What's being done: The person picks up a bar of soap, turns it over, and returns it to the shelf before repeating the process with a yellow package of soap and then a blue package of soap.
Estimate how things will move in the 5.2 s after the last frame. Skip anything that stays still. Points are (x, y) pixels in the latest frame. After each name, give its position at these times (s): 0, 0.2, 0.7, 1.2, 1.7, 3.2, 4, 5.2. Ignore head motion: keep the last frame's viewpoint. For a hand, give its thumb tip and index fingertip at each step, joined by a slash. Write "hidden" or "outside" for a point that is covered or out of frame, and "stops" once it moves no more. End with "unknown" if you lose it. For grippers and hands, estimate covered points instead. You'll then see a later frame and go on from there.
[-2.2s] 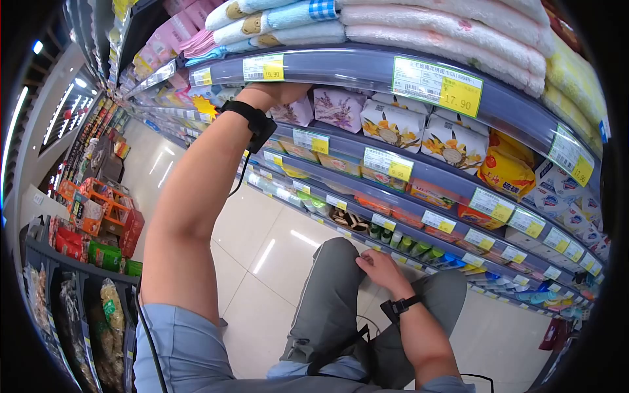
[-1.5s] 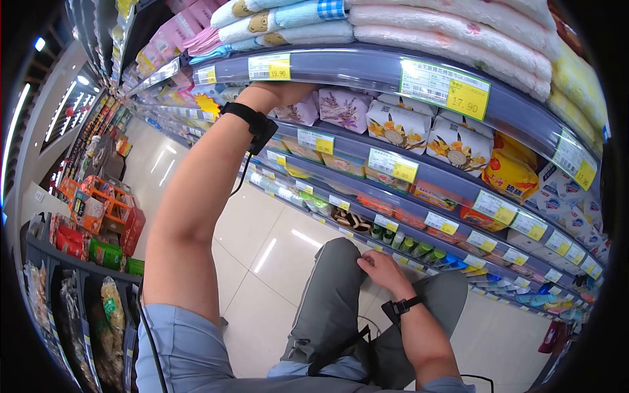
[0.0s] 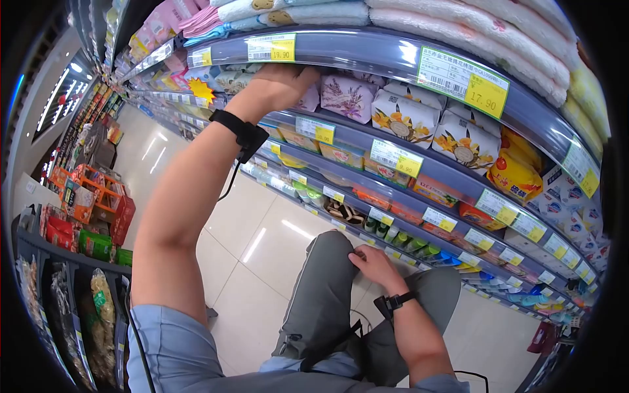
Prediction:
left hand: (311, 79)/(312, 71) (311, 77)/(312, 70) (314, 77)/(318, 66) (315, 79)/(314, 72) (310, 81)/(315, 72) (382, 72)/(374, 62) (352, 87)/(367, 71) (378, 59)/(376, 36)

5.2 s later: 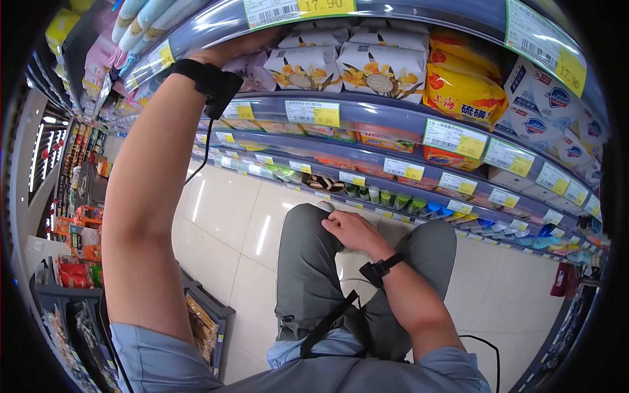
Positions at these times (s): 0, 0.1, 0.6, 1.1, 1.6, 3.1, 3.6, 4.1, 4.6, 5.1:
white soap bar with yellow flower wrapper: (303, 71) (303, 71) (303, 71) (310, 68) (309, 73) outside outside outside outside outside
left hand: (274, 22)/(271, 1) (272, 22)/(269, 0) (280, 21)/outside (308, 50)/(299, 25) (291, 92)/(300, 51) outside outside outside outside outside
right hand: (325, 222)/(333, 224) (325, 222)/(333, 225) (324, 224)/(333, 226) (328, 224)/(338, 227) (345, 248)/(355, 242) outside outside outside outside outside

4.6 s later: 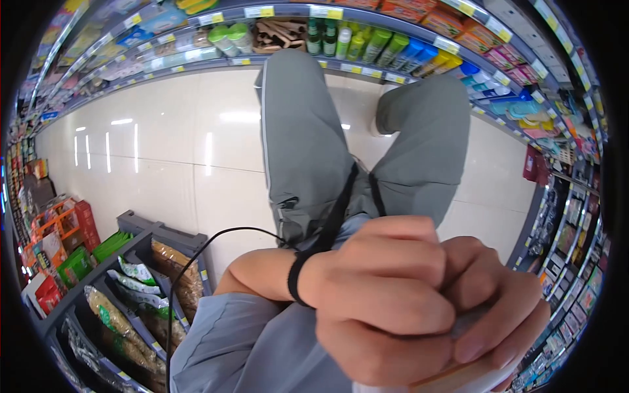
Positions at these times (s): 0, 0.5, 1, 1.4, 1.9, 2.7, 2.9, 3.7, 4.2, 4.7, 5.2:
white soap bar with yellow flower wrapper: (462, 365) (468, 340) (452, 328) (455, 324) (445, 339) (473, 340) (459, 344) (446, 189) (429, 161) (414, 156) (410, 150)
left hand: (473, 362)/(447, 343) (476, 338)/(447, 342) (407, 378)/(397, 343) (366, 377)/(389, 343) (446, 364)/(442, 334) (424, 337)/(457, 327) (418, 374)/(426, 377) (412, 226)/(411, 131) (397, 172)/(401, 136) (360, 147)/(372, 148) (353, 142)/(364, 147)
right hand: (526, 357)/(501, 341) (480, 388)/(468, 364) (508, 362)/(489, 369) (535, 362)/(515, 377) (513, 379)/(512, 375) (471, 335)/(492, 298) (476, 388)/(502, 362) (391, 186)/(435, 125) (392, 212)/(462, 121) (397, 214)/(456, 122) (398, 207)/(449, 118)

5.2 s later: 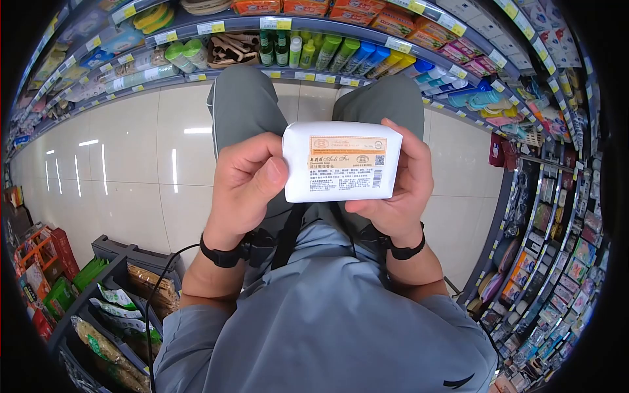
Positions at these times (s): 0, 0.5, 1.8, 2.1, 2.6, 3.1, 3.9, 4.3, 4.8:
white soap bar with yellow flower wrapper: (341, 162) (306, 132) (307, 128) (309, 128) (313, 129) (319, 131) (318, 138) (318, 135) (305, 135)
left hand: (278, 163)/(297, 163) (298, 142)/(293, 111) (306, 151)/(289, 109) (307, 151)/(290, 109) (308, 154)/(295, 109) (320, 154)/(306, 116) (320, 156)/(309, 120) (319, 156)/(308, 120) (314, 152)/(299, 118)
right hand: (336, 217)/(383, 124) (341, 164)/(386, 140) (332, 172)/(319, 150) (333, 168)/(330, 148) (325, 166)/(325, 143) (339, 162)/(344, 144) (333, 160)/(336, 136) (310, 187)/(329, 131) (304, 185)/(324, 119)

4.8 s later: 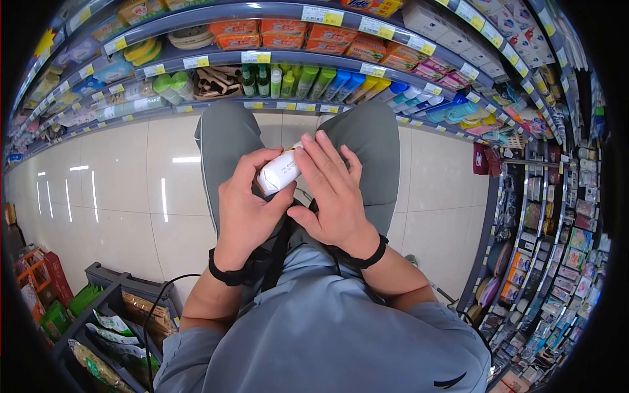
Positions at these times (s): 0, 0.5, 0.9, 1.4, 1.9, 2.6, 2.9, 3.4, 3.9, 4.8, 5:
white soap bar with yellow flower wrapper: (283, 169) (283, 170) (291, 170) (332, 182) (295, 178) (292, 191) (292, 190) (286, 179) (281, 184) (273, 180) (273, 180)
left hand: (292, 183)/(277, 153) (289, 183)/(276, 154) (296, 188)/(282, 156) (315, 220)/(313, 163) (311, 204)/(291, 149) (304, 221)/(296, 162) (304, 217)/(294, 159) (290, 199)/(279, 155) (292, 196)/(281, 155) (290, 191)/(276, 160) (287, 193)/(271, 161)
right hand: (284, 214)/(299, 153) (284, 212)/(298, 155) (281, 221)/(292, 163) (344, 165)/(317, 148) (333, 195)/(313, 145) (323, 233)/(305, 162) (300, 206)/(300, 158) (310, 184)/(318, 138) (297, 231)/(300, 156) (273, 238)/(284, 164) (284, 223)/(291, 153)

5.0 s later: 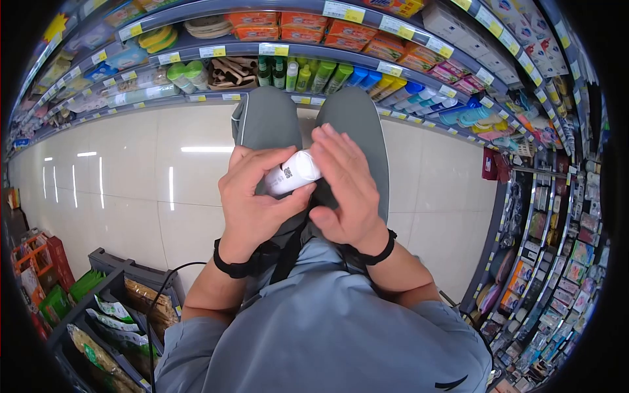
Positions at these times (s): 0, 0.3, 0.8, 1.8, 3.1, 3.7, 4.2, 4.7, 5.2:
white soap bar with yellow flower wrapper: (292, 173) (291, 179) (309, 163) (305, 163) outside outside hidden hidden hidden
left hand: (305, 187)/(292, 153) (306, 193)/(290, 158) (301, 173)/(281, 133) (309, 182)/(299, 145) unknown
right hand: (304, 216)/(314, 147) (304, 225)/(310, 156) (307, 204)/(333, 127) (329, 171)/(334, 142) (329, 131)/(324, 131) (320, 133)/(316, 131) (313, 135)/(310, 134) (335, 129)/(328, 128) (343, 135)/(338, 138)

